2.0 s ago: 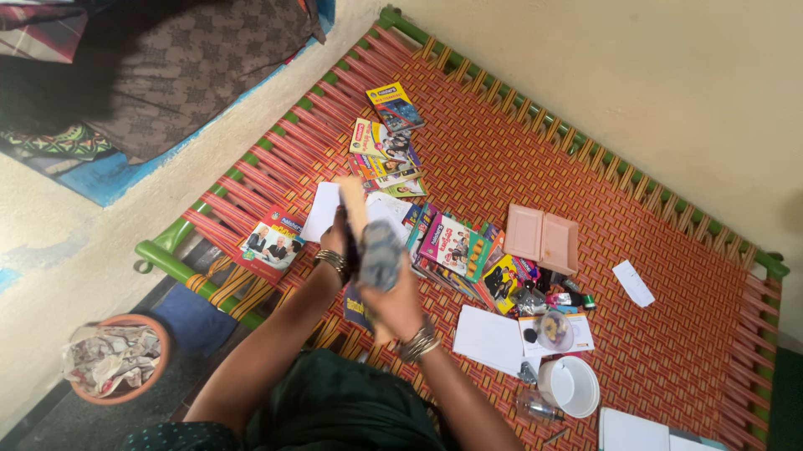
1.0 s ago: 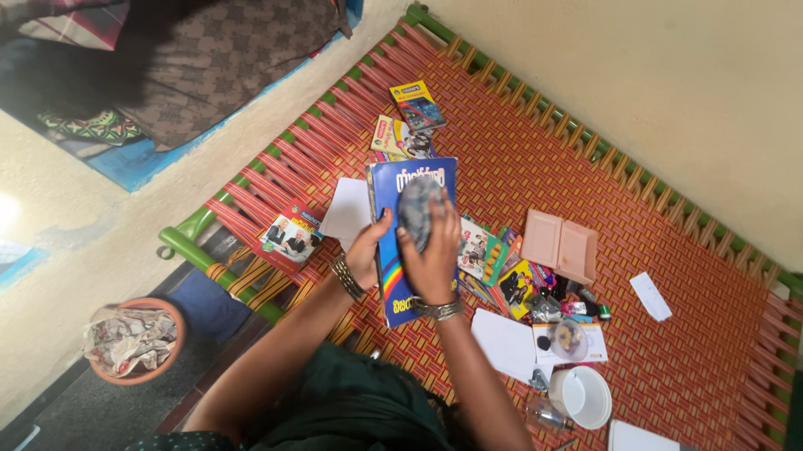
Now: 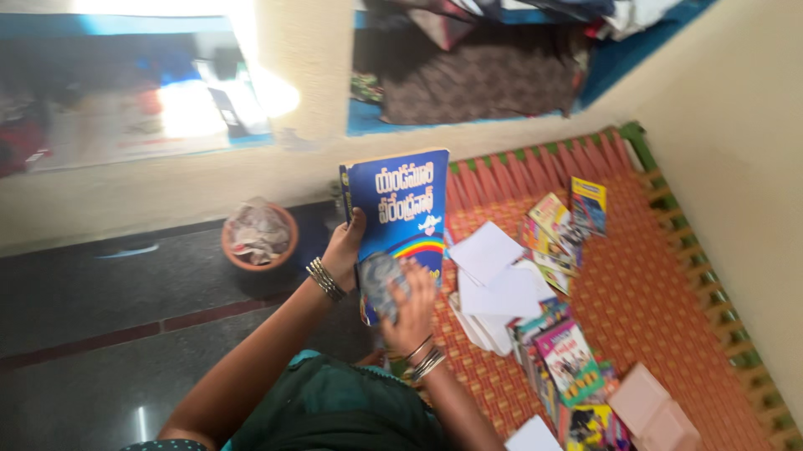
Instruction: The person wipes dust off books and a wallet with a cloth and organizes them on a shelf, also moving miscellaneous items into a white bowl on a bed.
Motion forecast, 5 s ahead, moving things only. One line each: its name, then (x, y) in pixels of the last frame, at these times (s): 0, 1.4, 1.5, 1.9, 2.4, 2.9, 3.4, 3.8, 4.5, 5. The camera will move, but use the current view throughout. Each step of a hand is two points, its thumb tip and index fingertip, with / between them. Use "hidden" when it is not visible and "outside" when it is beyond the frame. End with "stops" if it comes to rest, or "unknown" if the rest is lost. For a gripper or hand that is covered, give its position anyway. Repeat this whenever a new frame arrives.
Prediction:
blue book with rainbow cover: (398, 232) (55, 181) (53, 170) outside outside outside outside outside outside outside
grey striped cloth: (381, 284) (113, 90) (58, 39) outside outside outside outside outside outside outside
left hand: (356, 209)/(388, 215) outside/(50, 159) outside/(48, 151) outside outside outside outside outside outside outside
right hand: (382, 302)/(392, 272) (112, 124)/(130, 79) (63, 78)/(75, 33) outside outside outside outside outside outside outside

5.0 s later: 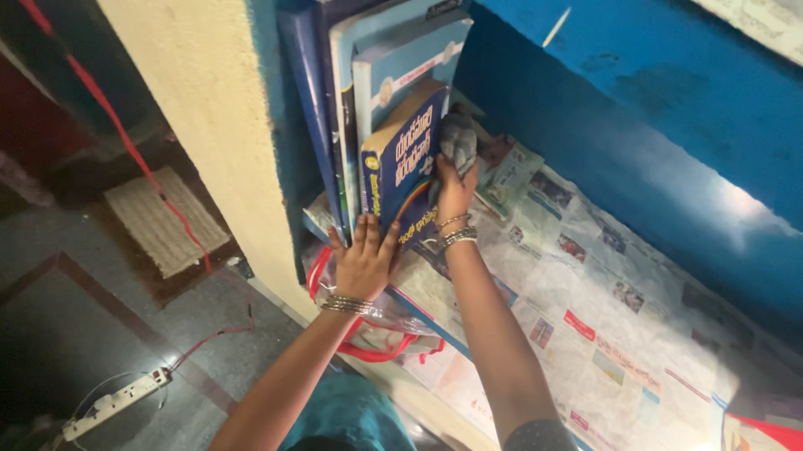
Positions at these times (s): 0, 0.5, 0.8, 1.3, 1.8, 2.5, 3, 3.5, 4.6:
blue book with rainbow cover: (408, 169) (418, 182) (401, 189) hidden hidden hidden hidden hidden hidden
grey striped cloth: (458, 144) (487, 163) (527, 286) outside outside outside outside outside hidden
left hand: (400, 246)/(394, 219) (404, 257)/(403, 225) (464, 313)/(472, 278) outside outside outside outside outside outside
right hand: (443, 159)/(458, 145) (468, 176)/(515, 172) (506, 304)/(546, 289) outside outside outside outside outside unknown

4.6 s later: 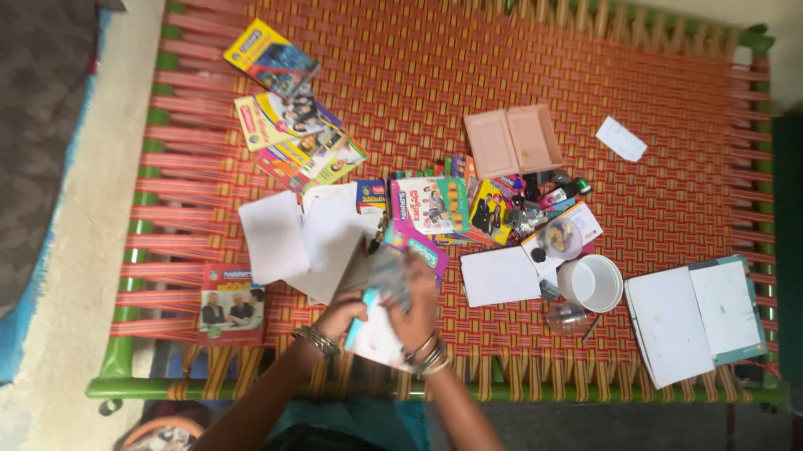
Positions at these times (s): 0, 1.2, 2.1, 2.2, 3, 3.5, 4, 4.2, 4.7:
grey striped cloth: (390, 273) (395, 355) outside outside (442, 371) (442, 373) (389, 358) outside outside
purple and teal Analytical Skills book: (395, 301) (350, 390) (434, 417) (436, 419) outside (416, 448) outside outside outside
left hand: (365, 314)/(377, 306) (357, 346)/(351, 312) (412, 404)/(418, 358) (410, 406)/(414, 359) (432, 409)/(414, 360) (424, 403)/(396, 384) outside outside outside
right hand: (386, 295)/(407, 258) (375, 390)/(391, 342) outside outside (438, 416)/(439, 350) (446, 407)/(460, 354) (391, 387)/(390, 345) outside outside

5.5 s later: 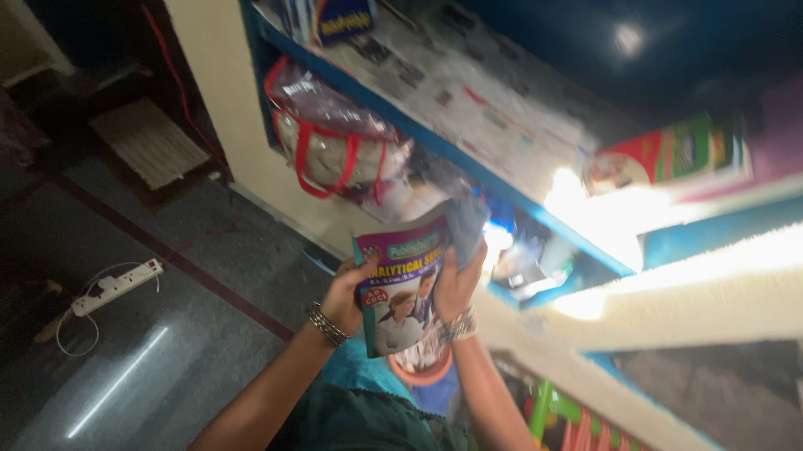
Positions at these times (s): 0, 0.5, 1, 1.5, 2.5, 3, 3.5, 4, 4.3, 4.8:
grey striped cloth: (467, 228) (477, 150) (456, 114) (437, 40) (420, 56) (497, 163) (553, 352) outside outside outside
purple and teal Analytical Skills book: (405, 288) (415, 213) (396, 80) outside (391, 1) (404, 18) hidden hidden hidden hidden
left hand: (372, 256)/(390, 250) (382, 191)/(394, 194) (356, 52)/(365, 48) outside (389, 53)/(384, 11) (464, 168)/(483, 136) (530, 326)/(575, 317) (546, 442)/outside outside outside
right hand: (453, 247)/(476, 226) (468, 173)/(479, 154) (434, 132)/(447, 112) (422, 50)/(451, 41) (410, 67)/(436, 55) (482, 183)/(516, 170) (531, 352)/(567, 364) outside outside outside

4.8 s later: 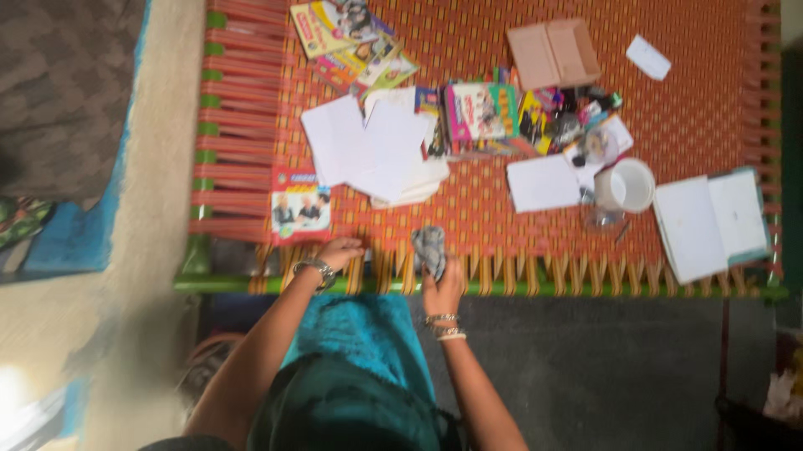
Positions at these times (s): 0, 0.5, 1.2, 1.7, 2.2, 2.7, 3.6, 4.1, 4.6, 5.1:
grey striped cloth: (430, 251) (460, 201) (490, 194) (462, 192) (532, 240) (465, 300) outside outside outside outside
pink, white and green textbook: (482, 111) (482, 111) (467, 147) (487, 206) (497, 292) (444, 323) outside outside outside outside
left hand: (365, 248)/(363, 241) (404, 192)/(398, 193) (447, 185)/(448, 189) (443, 245)/(452, 234) (430, 261)/(440, 250) (418, 269)/(399, 240) outside outside outside outside
right hand: (427, 267)/(444, 252) (457, 215)/(471, 199) (486, 207)/(502, 192) (460, 215)/(473, 189) (519, 263)/(495, 225) (467, 348)/(450, 291) outside outside outside outside

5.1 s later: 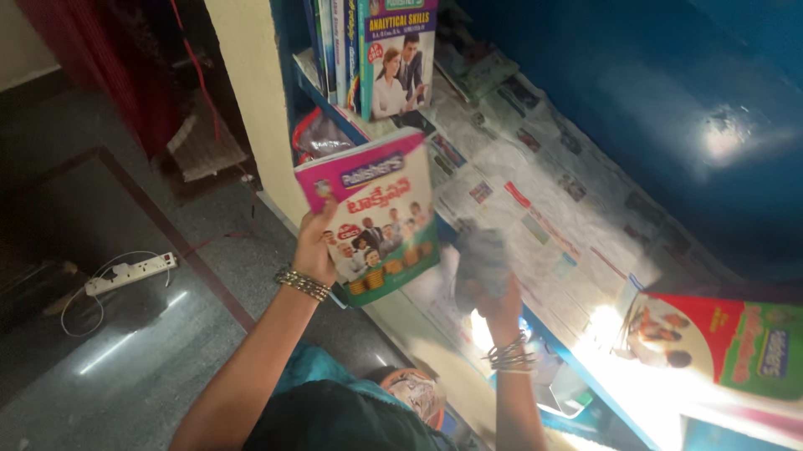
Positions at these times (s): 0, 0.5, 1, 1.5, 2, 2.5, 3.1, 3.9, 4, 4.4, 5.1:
grey striped cloth: (482, 261) (520, 58) (479, 69) (550, 174) (540, 413) outside outside outside outside outside outside
pink, white and green textbook: (373, 219) (460, 53) (428, 70) (429, 52) (448, 116) hidden hidden hidden hidden hidden hidden
left hand: (328, 199)/(347, 193) (432, 44)/(412, 10) (411, 54)/outside (416, 75)/(406, 21) (505, 368)/(554, 344) outside outside outside outside outside outside
right hand: (468, 285)/(472, 258) (478, 77)/(494, 56) (450, 82)/(478, 74) (529, 180)/(560, 176) (519, 401)/(553, 416) outside outside outside outside outside outside

